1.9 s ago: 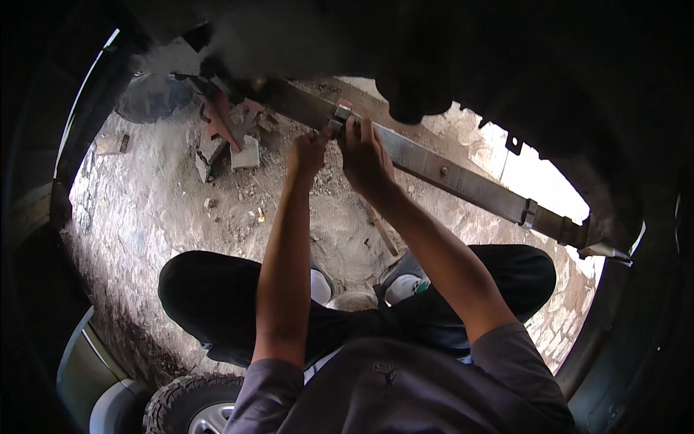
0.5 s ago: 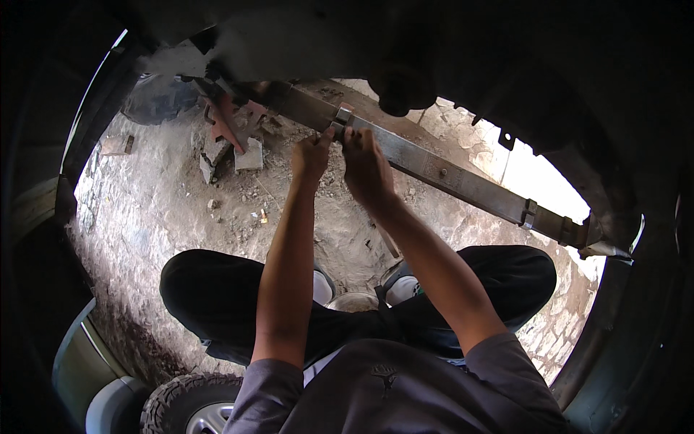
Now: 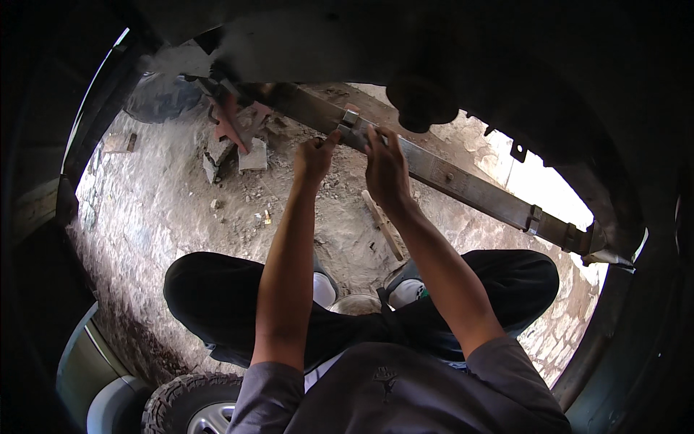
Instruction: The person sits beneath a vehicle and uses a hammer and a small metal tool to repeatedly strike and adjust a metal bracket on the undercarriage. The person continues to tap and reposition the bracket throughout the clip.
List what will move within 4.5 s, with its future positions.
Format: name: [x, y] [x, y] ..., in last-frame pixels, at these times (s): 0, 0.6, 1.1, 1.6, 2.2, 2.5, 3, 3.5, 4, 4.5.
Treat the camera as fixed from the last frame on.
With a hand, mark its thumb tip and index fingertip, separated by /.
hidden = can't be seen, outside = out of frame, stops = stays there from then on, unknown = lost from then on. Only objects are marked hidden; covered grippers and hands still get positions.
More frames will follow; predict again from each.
reddish-brown sandpaper sheet: [371, 137] [361, 128] [355, 135] [354, 135] [351, 139] [357, 134] [359, 128] [354, 126] [368, 201] [383, 215]
small reddish-brown sandpaper piece: hidden hidden hidden hidden hidden hidden hidden hidden [351, 189] [348, 209]
left hand: [338, 133]/[329, 157] [339, 129]/[332, 155] [338, 130]/[334, 157] [339, 131]/[334, 158] [337, 131]/[332, 159] [337, 132]/[331, 160] [340, 132]/[330, 161] [335, 129]/[326, 157] [357, 180]/[361, 189] [335, 198]/[333, 201]
right hand: [369, 148]/[371, 126] [361, 135]/[361, 120] [357, 144]/[354, 128] [353, 146]/[357, 127] [352, 157]/[355, 138] [359, 148]/[364, 121] [359, 144]/[366, 116] [352, 148]/[360, 114] [366, 216]/[364, 199] [378, 213]/[386, 203]

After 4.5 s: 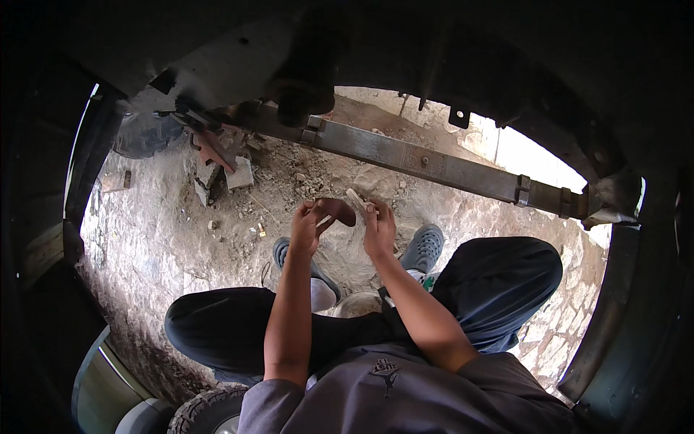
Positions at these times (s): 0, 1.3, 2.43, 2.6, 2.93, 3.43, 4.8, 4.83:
reddish-brown sandpaper sheet: [371, 210] [328, 135] [325, 141] [324, 149] [324, 144] [329, 125] [325, 142] [326, 138]
small reddish-brown sandpaper piece: [335, 210] [308, 182] [302, 158] [302, 158] [304, 157] hidden [310, 165] [310, 165]
left hand: [321, 202]/[319, 205] [300, 175]/[311, 185] [304, 132]/[304, 162] [304, 132]/[303, 163] [306, 132]/[305, 164] [307, 129]/[306, 160] [307, 136]/[311, 168] [307, 136]/[311, 168]
right hand: [365, 209]/[372, 199] [318, 162]/[337, 115] [326, 152]/[332, 118] [327, 167]/[329, 132] [329, 169]/[329, 127] [330, 160]/[335, 115] [318, 166]/[333, 128] [318, 162]/[335, 125]

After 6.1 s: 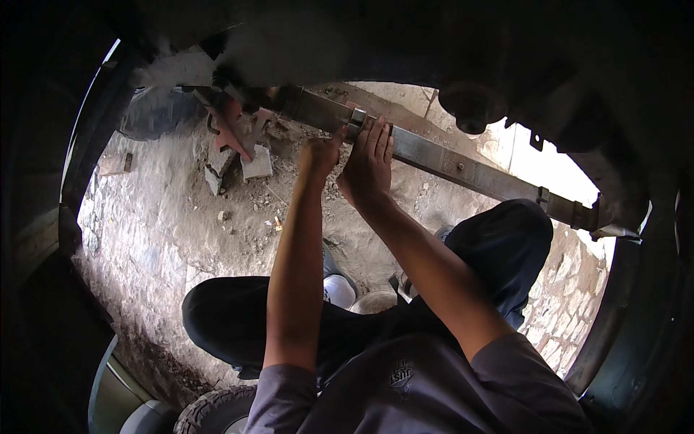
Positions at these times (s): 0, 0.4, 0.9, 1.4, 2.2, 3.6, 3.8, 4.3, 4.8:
reddish-brown sandpaper sheet: [365, 129] [367, 123] [366, 135] [368, 128] [369, 146] [374, 130] [378, 155] stops
small reddish-brown sandpaper piece: hidden [339, 160] [340, 166] [346, 165] [341, 164] [307, 158] [311, 158] [341, 154] [332, 148]
left hand: [344, 127]/[332, 154] [341, 129]/[340, 160] [338, 142]/[341, 167] [341, 151]/[344, 167] [329, 145]/[347, 165] [296, 149]/[311, 159] [303, 149]/[314, 158] [335, 148]/[340, 157] [323, 139]/[336, 152]
right hand: [351, 155]/[373, 116] [355, 155]/[372, 116] [347, 164]/[374, 124] [354, 162]/[373, 119] [364, 180]/[373, 124] [355, 181]/[378, 118] [362, 192]/[383, 130] [365, 179]/[391, 125] [371, 189]/[392, 133]

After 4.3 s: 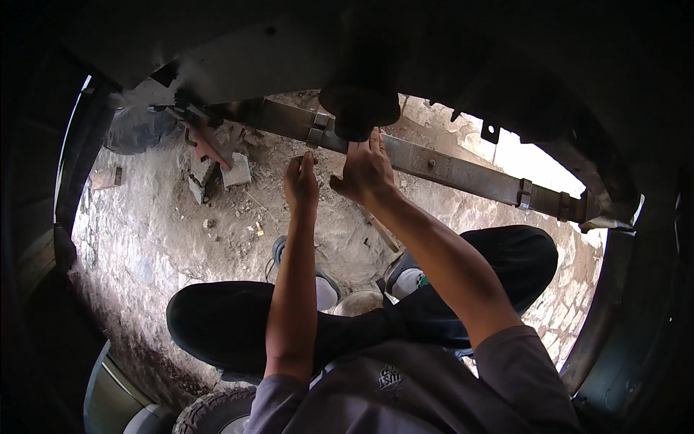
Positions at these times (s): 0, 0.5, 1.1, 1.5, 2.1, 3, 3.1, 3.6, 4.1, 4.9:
reddish-brown sandpaper sheet: [349, 159] [352, 159] [370, 156] [383, 154] [393, 160] [350, 138] [344, 150] [334, 132] [362, 142] [359, 149]
small reddish-brown sandpaper piece: [312, 161] [302, 155] [307, 165] [325, 169] [342, 179] [307, 163] [302, 163] [294, 167] [289, 172] [296, 169]
left hand: [305, 155]/[312, 163] [292, 147]/[307, 158] [298, 154]/[310, 166] [317, 156]/[326, 172] [337, 162]/[340, 181] [293, 150]/[308, 165] [289, 150]/[305, 164] [280, 154]/[298, 168] [279, 158]/[293, 172] [284, 155]/[299, 169]
right hand: [335, 184]/[358, 127] [343, 193]/[360, 136] [350, 199]/[375, 144] [362, 200]/[386, 145] [370, 208]/[395, 156] [339, 178]/[349, 129] [336, 194]/[341, 145] [325, 171]/[334, 122] [332, 164]/[337, 123] [322, 183]/[336, 125]

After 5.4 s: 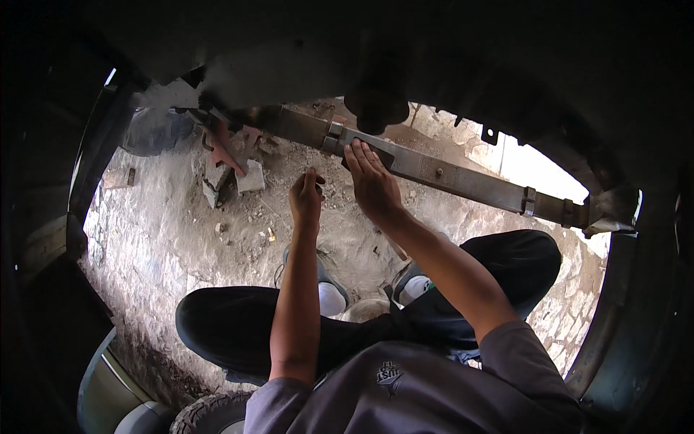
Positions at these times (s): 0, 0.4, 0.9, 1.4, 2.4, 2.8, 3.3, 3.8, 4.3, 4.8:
wooden-handled wire brush: [397, 251] [397, 251] [374, 226] [342, 210] [348, 142] [355, 175] [346, 164] [344, 165] [342, 164] [353, 143]
reddish-brown sandpaper sheet: [372, 156] [371, 221] [325, 222] [319, 212] [284, 197] [288, 196] [285, 191] [282, 194] [282, 197] [280, 200]
small reddish-brown sandpaper piece: [319, 180] [359, 222] hidden hidden hidden hidden hidden hidden hidden hidden
left hand: [307, 169]/[322, 182] [357, 211]/[367, 214] [315, 210]/[319, 214] [297, 209]/[305, 206] [268, 202]/[274, 197] [270, 200]/[277, 193] [267, 196]/[273, 190] [262, 197]/[268, 191] stops
right hand: [357, 175]/[347, 148] [371, 231]/[369, 205] [381, 251]/[391, 236] [351, 242]/[360, 209] [341, 165]/[357, 134] [347, 199]/[367, 167] [336, 186]/[360, 157] [329, 192]/[355, 165] [330, 190]/[356, 159] [359, 169]/[363, 135]

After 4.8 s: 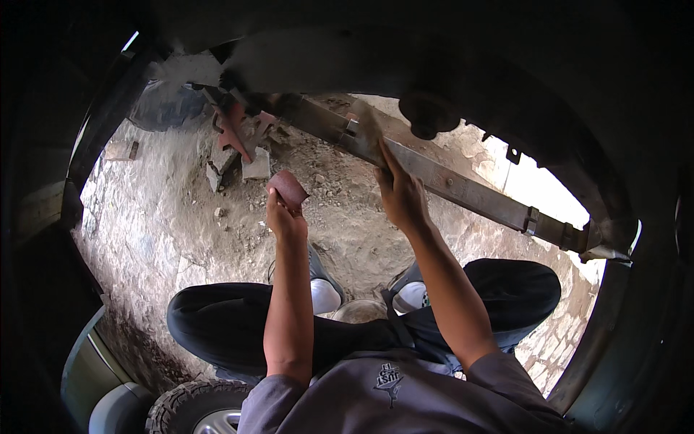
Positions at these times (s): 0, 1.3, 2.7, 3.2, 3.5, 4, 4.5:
wooden-handled wire brush: [376, 141] [349, 138] [403, 156] [407, 162] [373, 196] [350, 243] hidden
reddish-brown sandpaper sheet: [287, 189] [287, 189] [284, 183] [330, 129] [307, 180] [336, 189] [372, 202]
left hand: [270, 189]/[276, 182] [267, 188]/[273, 181] [266, 184]/[269, 179] [335, 140]/[340, 128] [303, 178]/[300, 168] [327, 185]/[325, 178] [356, 194]/[361, 189]
right hand: [376, 168]/[385, 135] [339, 173]/[356, 139] [396, 182]/[411, 157] [401, 188]/[415, 167] [372, 228]/[384, 200] [355, 264]/[357, 238] [405, 212]/[383, 198]

